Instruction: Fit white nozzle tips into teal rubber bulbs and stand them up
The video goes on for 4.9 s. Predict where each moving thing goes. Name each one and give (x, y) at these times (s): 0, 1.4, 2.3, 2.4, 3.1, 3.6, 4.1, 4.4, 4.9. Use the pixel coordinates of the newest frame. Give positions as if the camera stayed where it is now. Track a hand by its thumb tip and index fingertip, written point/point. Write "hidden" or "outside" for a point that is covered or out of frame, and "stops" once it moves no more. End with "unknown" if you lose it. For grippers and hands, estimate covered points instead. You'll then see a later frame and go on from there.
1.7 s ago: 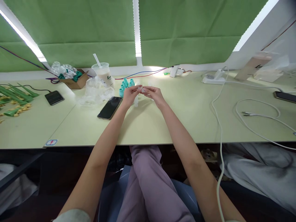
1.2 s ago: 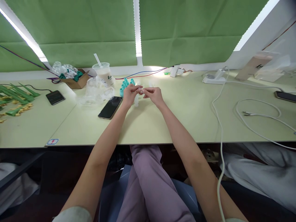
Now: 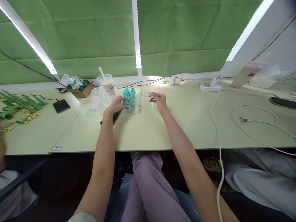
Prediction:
teal rubber bulb: (130, 109) (138, 101) (140, 103) (140, 104) (141, 104) (136, 96) (143, 98) (144, 98) (151, 95)
white nozzle tip: (151, 94) (145, 97) (147, 101) (147, 102) (148, 102) (141, 91) (139, 92) (141, 89) (151, 85)
left hand: (131, 108)/(130, 102) (142, 103)/(139, 99) (145, 104)/(141, 104) (145, 106)/(142, 105) (147, 105)/(143, 104) (140, 95)/(140, 95) (141, 95)/(141, 95) (138, 94)/(137, 93) (121, 92)/(122, 93)
right hand: (150, 92)/(149, 94) (142, 97)/(141, 95) (144, 103)/(143, 102) (144, 104)/(143, 102) (144, 104)/(144, 103) (145, 95)/(150, 83) (139, 101)/(140, 91) (142, 99)/(142, 97) (149, 95)/(149, 95)

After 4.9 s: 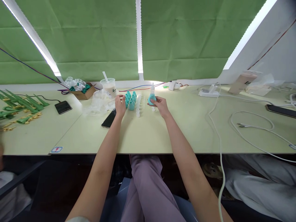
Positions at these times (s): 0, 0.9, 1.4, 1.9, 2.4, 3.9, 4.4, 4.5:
teal rubber bulb: (152, 99) (161, 97) (158, 98) (184, 98) (183, 101) stops
white nozzle tip: (153, 90) (162, 87) (158, 89) (186, 91) (185, 95) stops
left hand: (124, 95)/(124, 97) (126, 98)/(126, 99) (127, 99)/(128, 100) (124, 98)/(126, 99) (125, 99)/(126, 100) (129, 100)/(130, 102) (134, 102)/(134, 101) (137, 104)/(136, 102)
right hand: (150, 99)/(150, 99) (157, 96)/(159, 95) (156, 97)/(157, 97) (180, 101)/(183, 98) (181, 103)/(185, 100) (158, 106)/(158, 107) (159, 103)/(157, 104) (158, 102)/(157, 104)

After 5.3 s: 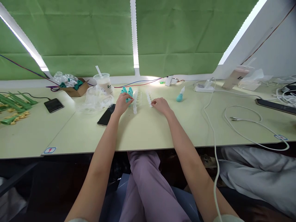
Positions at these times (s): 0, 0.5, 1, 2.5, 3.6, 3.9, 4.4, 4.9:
white nozzle collar: (151, 105) (142, 98) (140, 98) (142, 102) stops
left hand: (133, 99)/(133, 100) (145, 99)/(144, 96) (142, 99)/(141, 97) (143, 102)/(142, 101) (143, 101)/(143, 102) stops
right hand: (153, 104)/(151, 105) (144, 98)/(143, 98) (146, 95)/(147, 96) (142, 99)/(143, 101) (144, 102)/(145, 101) stops

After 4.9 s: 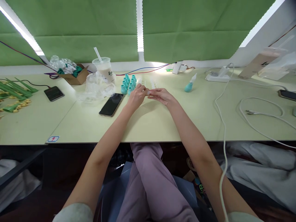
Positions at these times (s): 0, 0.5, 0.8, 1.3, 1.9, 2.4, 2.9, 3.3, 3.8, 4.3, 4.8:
white nozzle collar: (148, 93) (148, 88) (149, 88) (168, 87) (172, 94) stops
white nozzle tip: hidden hidden hidden hidden hidden (138, 98) (138, 98) (138, 97) (141, 88) (142, 87) (144, 87)
left hand: (147, 91)/(147, 93) (149, 89)/(147, 88) (148, 89)/(148, 86) (145, 87)/(142, 82) (136, 86)/(137, 85) (134, 86)/(135, 85) (137, 89)/(137, 88) (139, 97)/(140, 96) (142, 89)/(141, 86) (146, 89)/(143, 86) (147, 89)/(144, 85)
right hand: (148, 93)/(150, 91) (151, 87)/(151, 86) (149, 87)/(146, 85) (163, 87)/(165, 86) (172, 94)/(171, 88) (149, 95)/(146, 93) (147, 95)/(146, 97) (147, 93)/(147, 94) (146, 86)/(146, 86) (146, 86)/(144, 85) (146, 85)/(144, 84)

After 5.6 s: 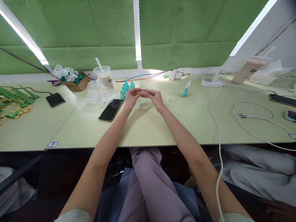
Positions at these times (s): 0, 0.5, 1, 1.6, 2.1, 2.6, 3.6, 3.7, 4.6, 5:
white nozzle collar: (168, 98) (168, 98) (168, 98) (168, 98) (168, 98) (168, 98) (147, 94) (147, 94) (148, 97) (147, 97)
white nozzle tip: (143, 93) (144, 93) (144, 93) (146, 93) (144, 92) (137, 88) (143, 94) (143, 95) (145, 98) (149, 96)
left hand: (144, 92)/(142, 91) (144, 93)/(143, 90) (145, 92)/(144, 91) (148, 95)/(145, 89) (146, 93)/(144, 90) (139, 90)/(138, 87) (146, 96)/(144, 95) (146, 96)/(144, 96) (147, 99)/(146, 101) (149, 98)/(146, 97)
right hand: (143, 92)/(142, 90) (145, 92)/(143, 90) (145, 93)/(143, 91) (146, 91)/(145, 91) (146, 88)/(144, 87) (168, 98)/(168, 97) (147, 94)/(147, 92) (147, 94)/(147, 93) (147, 97)/(147, 96) (145, 97)/(145, 95)

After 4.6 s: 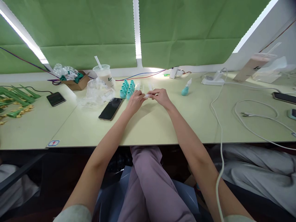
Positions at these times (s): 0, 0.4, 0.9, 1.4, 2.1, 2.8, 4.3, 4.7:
white nozzle collar: (148, 96) (147, 95) (152, 91) (151, 92) (149, 89) (146, 92) (147, 97) (146, 90)
white nozzle tip: (145, 96) (150, 95) (154, 91) (153, 92) (153, 88) (151, 91) (151, 95) (150, 86)
teal rubber bulb: (123, 96) (123, 96) (122, 94) (124, 93) (139, 92) (141, 94) (142, 98) (140, 93)
left hand: (147, 97)/(146, 100) (149, 97)/(147, 95) (127, 92)/(123, 90) (130, 94)/(128, 91) (143, 92)/(141, 90) (146, 95)/(144, 93) (149, 98)/(146, 97) (147, 91)/(146, 89)
right hand: (147, 95)/(147, 95) (145, 96)/(145, 93) (151, 91)/(149, 89) (149, 91)/(148, 91) (147, 89)/(147, 87) (148, 92)/(147, 91) (146, 96)/(145, 97) (147, 90)/(149, 80)

